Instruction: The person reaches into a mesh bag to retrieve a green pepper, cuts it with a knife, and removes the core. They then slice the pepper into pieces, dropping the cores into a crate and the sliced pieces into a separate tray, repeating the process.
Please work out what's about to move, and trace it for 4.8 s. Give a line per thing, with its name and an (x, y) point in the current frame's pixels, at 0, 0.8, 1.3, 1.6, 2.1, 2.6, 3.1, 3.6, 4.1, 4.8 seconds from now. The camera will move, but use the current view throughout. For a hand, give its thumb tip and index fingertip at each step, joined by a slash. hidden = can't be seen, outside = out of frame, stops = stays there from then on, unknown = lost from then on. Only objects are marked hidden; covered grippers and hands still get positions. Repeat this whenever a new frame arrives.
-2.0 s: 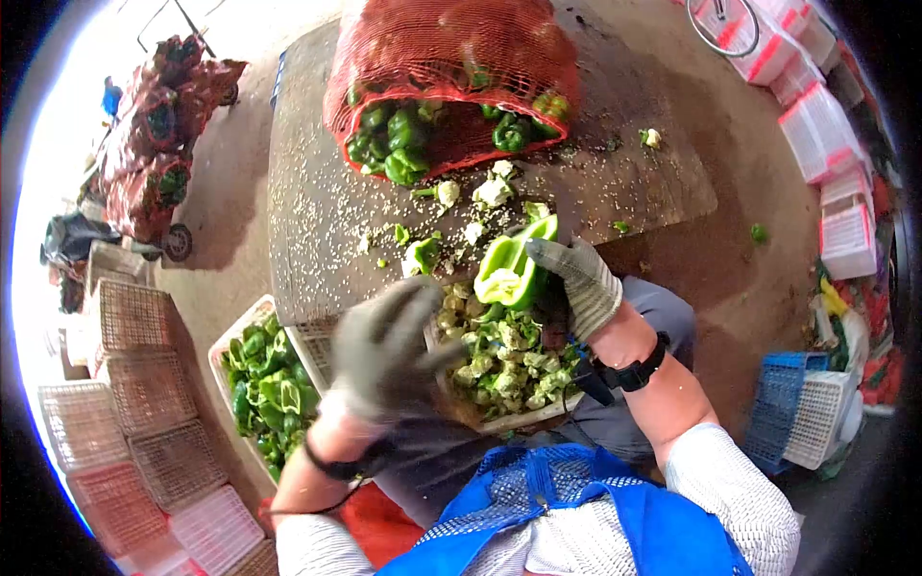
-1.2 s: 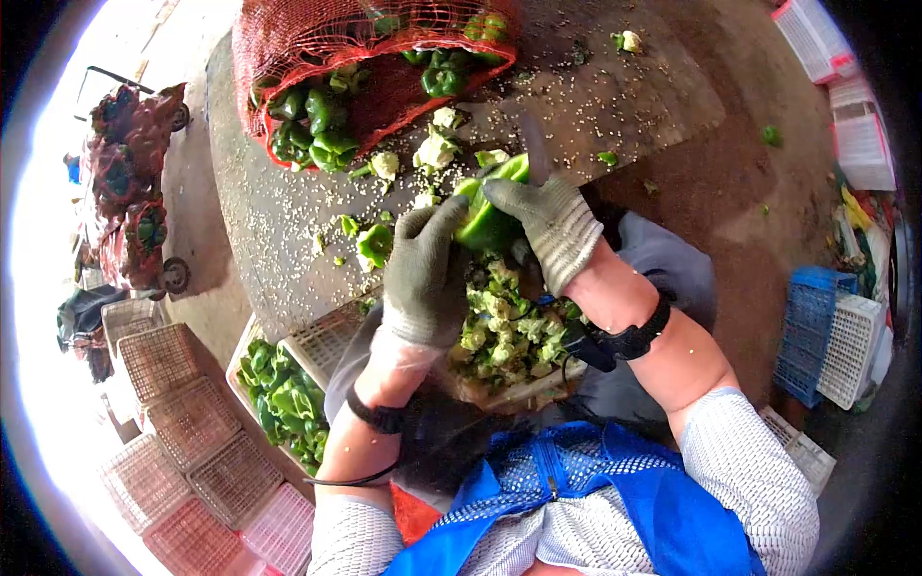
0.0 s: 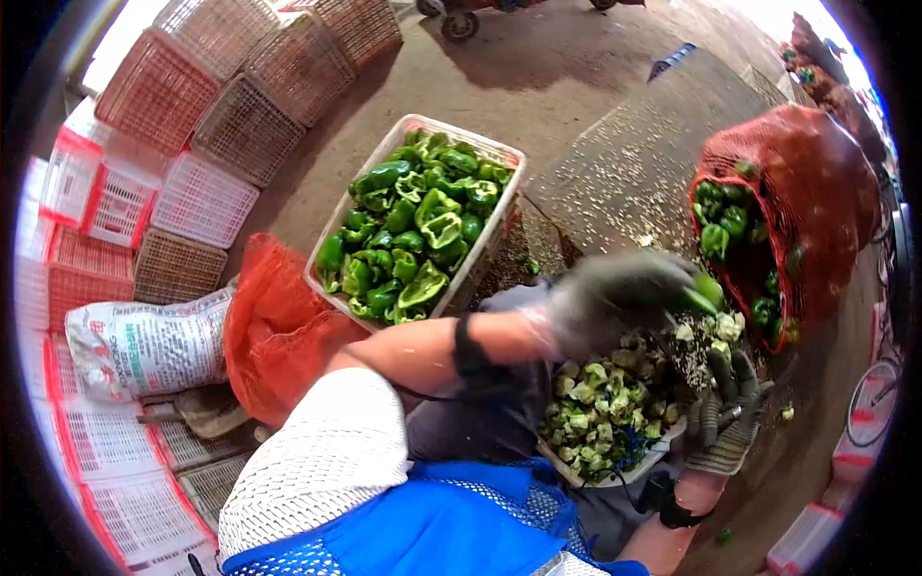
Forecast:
curved knife: hidden hidden hidden (740, 445) (772, 470) (763, 460) (782, 374) (748, 349) (698, 409) (705, 402)
green pepper half: (700, 294) (442, 196) hidden hidden hidden hidden hidden hidden hidden hidden
pile of pepper cores: (716, 328) (716, 328) (716, 328) (716, 328) (716, 328) (716, 328) (716, 331) (681, 365) hidden hidden
left hand: (661, 326)/(688, 288) (450, 201)/(435, 172) (463, 231)/(458, 204) (580, 227)/(583, 216) (696, 254)/(688, 237) (698, 284)/(697, 261) (732, 315)/(737, 296) (730, 353)/(739, 348) (690, 347)/(709, 334) (767, 199)/(763, 178)
right hand: (768, 387)/(735, 358) (728, 360)/(713, 346) (750, 392)/(724, 376) (752, 433)/(733, 419) (768, 459)/(756, 449) (753, 446)/(747, 436) (771, 366)/(769, 356) (733, 353)/(738, 336) (678, 413)/(680, 398) (703, 410)/(701, 392)

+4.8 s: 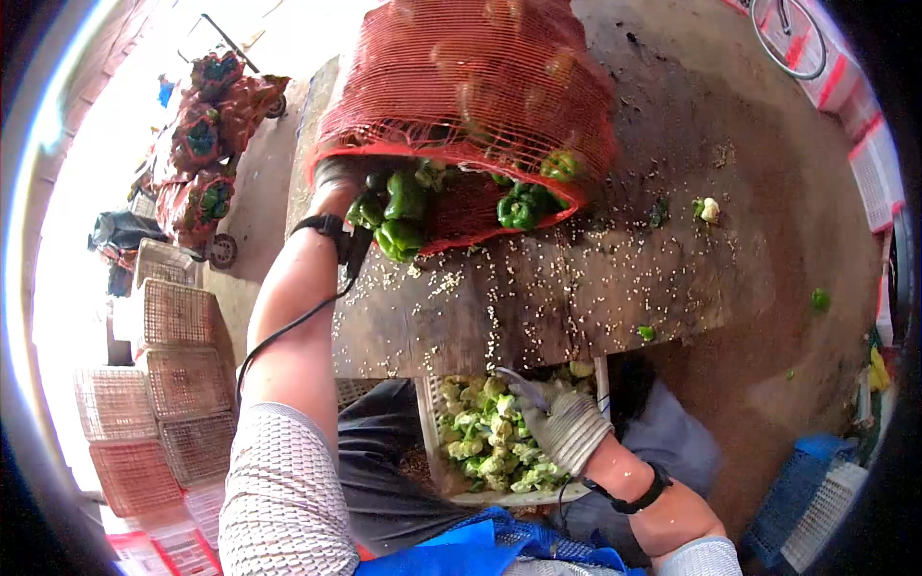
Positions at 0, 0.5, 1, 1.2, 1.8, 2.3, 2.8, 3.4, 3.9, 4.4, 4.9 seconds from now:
curved knife: (526, 390) (542, 392) (511, 390) (502, 382) (471, 395) (535, 389) (527, 369) (564, 366) (411, 426) (257, 459) (332, 376)
long green pepper: hidden (388, 305) (486, 410) (475, 403) (423, 354) (450, 348) (491, 372) (521, 367) (525, 368) (223, 437) (254, 395)
green pepper slice with stem: hidden hidden hidden hidden hidden hidden hidden (408, 313) (423, 289) (423, 298) (423, 298)
left hand: (382, 148)/(366, 136) (345, 302)/(399, 285) (503, 461)/(474, 374) (490, 457)/(444, 360) (421, 362)/(422, 326) (435, 358)/(450, 342) (450, 377)/(470, 354) (390, 319)/(412, 316) (384, 334)/(366, 306) (216, 441)/(225, 425) (258, 397)/(241, 389)
right hand: (524, 406)/(514, 385) (532, 415)/(520, 391) (507, 424)/(506, 398) (498, 410)/(500, 395) (465, 408)/(470, 399) (491, 418)/(510, 359) (491, 424)/(506, 373) (512, 400)/(519, 355) (520, 390)/(524, 366) (252, 490)/(289, 447) (316, 392)/(350, 376)

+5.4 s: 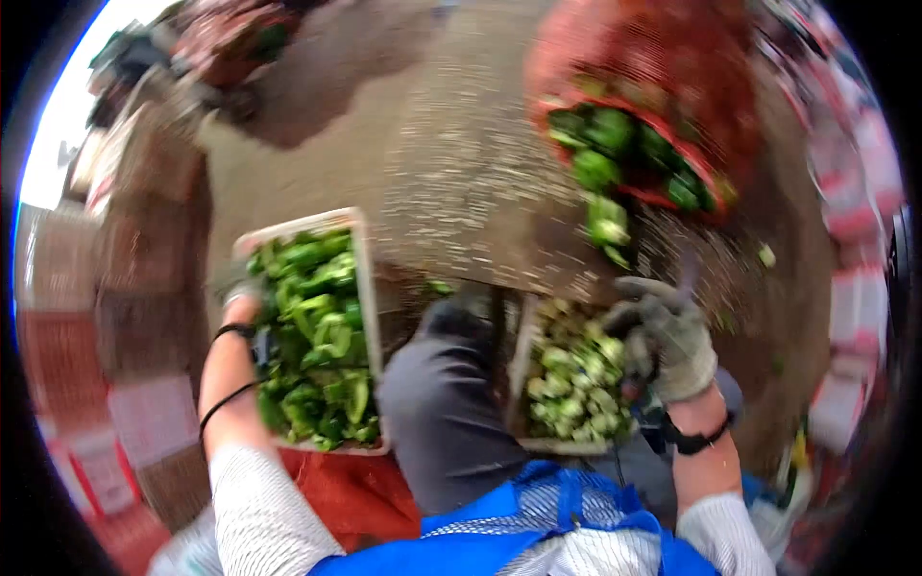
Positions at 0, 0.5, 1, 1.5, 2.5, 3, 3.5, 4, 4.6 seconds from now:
curved knife: (686, 281) (765, 341) (762, 337) (732, 303) (677, 304) (644, 305) (615, 206) (715, 305) (714, 326)
green pepper slice with stem: (608, 226) (616, 215) (707, 307) (696, 303) (704, 322) (243, 263) hidden hidden hidden
blocky green pepper: (609, 131) (609, 131) (609, 131) (609, 131) (609, 131) (609, 131) (609, 131) (609, 131) (655, 202)
left hand: (261, 263)/(242, 250) (620, 248)/(621, 236) (712, 353)/(719, 313) (690, 336)/(701, 310) (705, 366)/(710, 313) (244, 270)/(235, 251) (263, 248)/(261, 243) (432, 188)/(412, 181) (648, 158)/(642, 120)
right hand: (651, 296)/(622, 288) (752, 343)/(731, 332) (755, 351)/(753, 308) (719, 306)/(704, 294) (708, 326)/(685, 309) (649, 304)/(626, 300) (580, 216)/(590, 198) (697, 305)/(695, 289) (712, 345)/(705, 321)

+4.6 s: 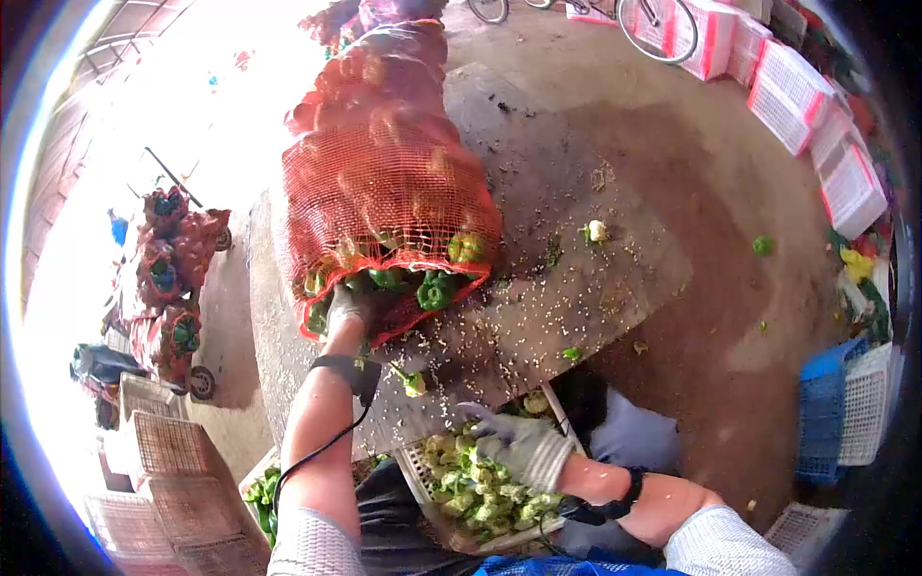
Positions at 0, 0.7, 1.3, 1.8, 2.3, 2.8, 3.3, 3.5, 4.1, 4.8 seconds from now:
curved knife: (480, 416) (460, 432) (428, 452) (445, 435) (469, 429) hidden hidden hidden hidden (412, 446)
blocky green pepper: (371, 349) (426, 438) (349, 380) (424, 443) (437, 449) (459, 454) (471, 406) (451, 393) (338, 420) (399, 444)
green pepper piece: hidden hidden hidden hidden (407, 442) (315, 441) (228, 515) (229, 488) hidden hidden
left hand: (384, 293)/(362, 266) (456, 455)/(382, 409) (314, 391)/(338, 360) (433, 464)/(410, 412) (396, 448)/(428, 414) (288, 447)/(312, 408) (231, 506)/(227, 500) (237, 489)/(231, 484) (254, 488)/(244, 484) (366, 442)/(399, 453)
right hand: (477, 440)/(470, 416) (454, 458)/(445, 433) (435, 459)/(431, 443) (423, 480)/(419, 421) (441, 474)/(443, 430) (474, 459)/(469, 432) (496, 405)/(480, 409) (473, 399)/(468, 401) (347, 432)/(354, 412) (398, 467)/(394, 419)

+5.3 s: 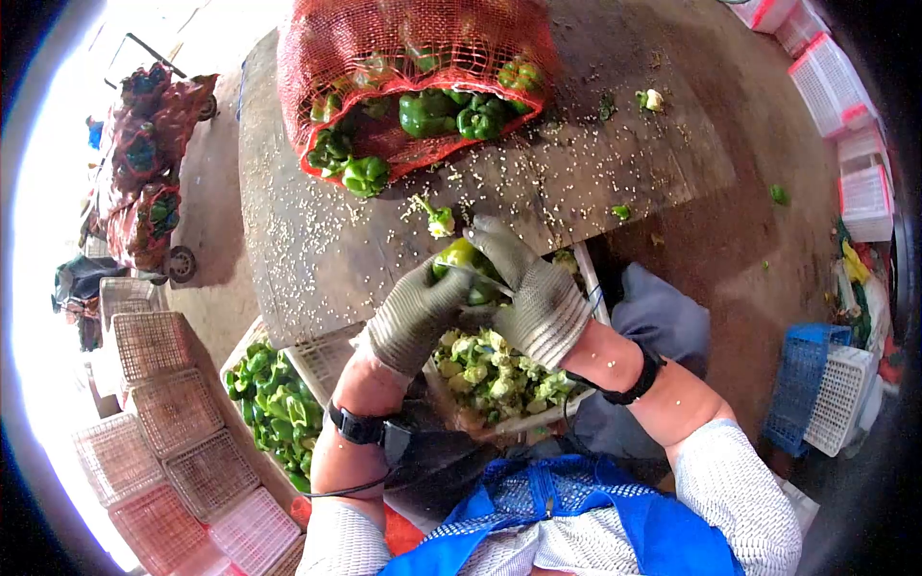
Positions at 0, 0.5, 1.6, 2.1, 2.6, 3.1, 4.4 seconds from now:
curved knife: (483, 279) (492, 228) (552, 315) (511, 310) (493, 397) (482, 409) hidden
blocky green pepper: (465, 271) (441, 256) (516, 267) (423, 337) (475, 426) (469, 451) (468, 442)
left hand: (480, 280)/(486, 270) (461, 290)/(430, 248) (472, 428)/(497, 369) (415, 377)/(417, 333) (487, 457)/(483, 442) (476, 474)/(458, 450) (465, 457)/(455, 421)
right hand: (469, 314)/(472, 231) (449, 309)/(458, 199) (525, 263)/(501, 257) (483, 344)/(463, 337) (500, 425)/(489, 396) (509, 408)/(504, 399) (517, 380)/(512, 370)

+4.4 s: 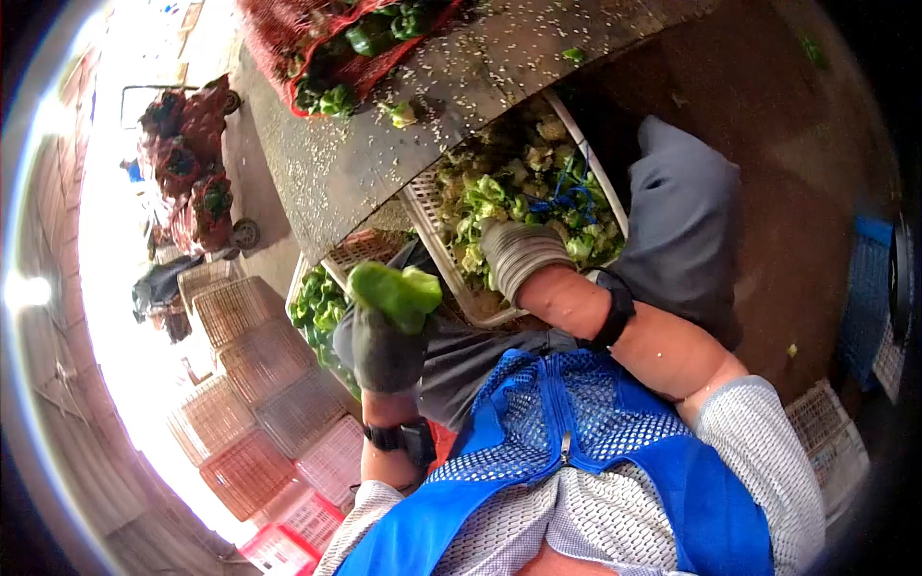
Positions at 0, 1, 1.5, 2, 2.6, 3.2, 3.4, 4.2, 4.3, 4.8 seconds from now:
curved knife: hidden (478, 203) (480, 198) (464, 225) (445, 237) (439, 260) (458, 246) (522, 178) (534, 173) (463, 166)
blocky green pepper: (395, 292) (450, 267) (438, 257) (427, 273) (438, 271) (438, 267) (435, 277) (291, 344) (289, 361) (296, 314)
left hand: (382, 304)/(389, 275) (472, 285)/(426, 257) (449, 272)/(429, 250) (452, 289)/(408, 254) (455, 282)/(422, 269) (458, 271)/(435, 266) (447, 286)/(418, 276) (284, 349)/(282, 331) (286, 360)/(283, 352) (300, 317)/(290, 315)
right hand: (481, 241)/(482, 233) (446, 255)/(449, 177) (449, 241)/(448, 175) (466, 254)/(461, 232) (473, 264)/(465, 233) (476, 249)/(476, 226) (485, 250)/(488, 221) (501, 242)/(502, 188) (522, 235)/(521, 206) (457, 209)/(468, 185)

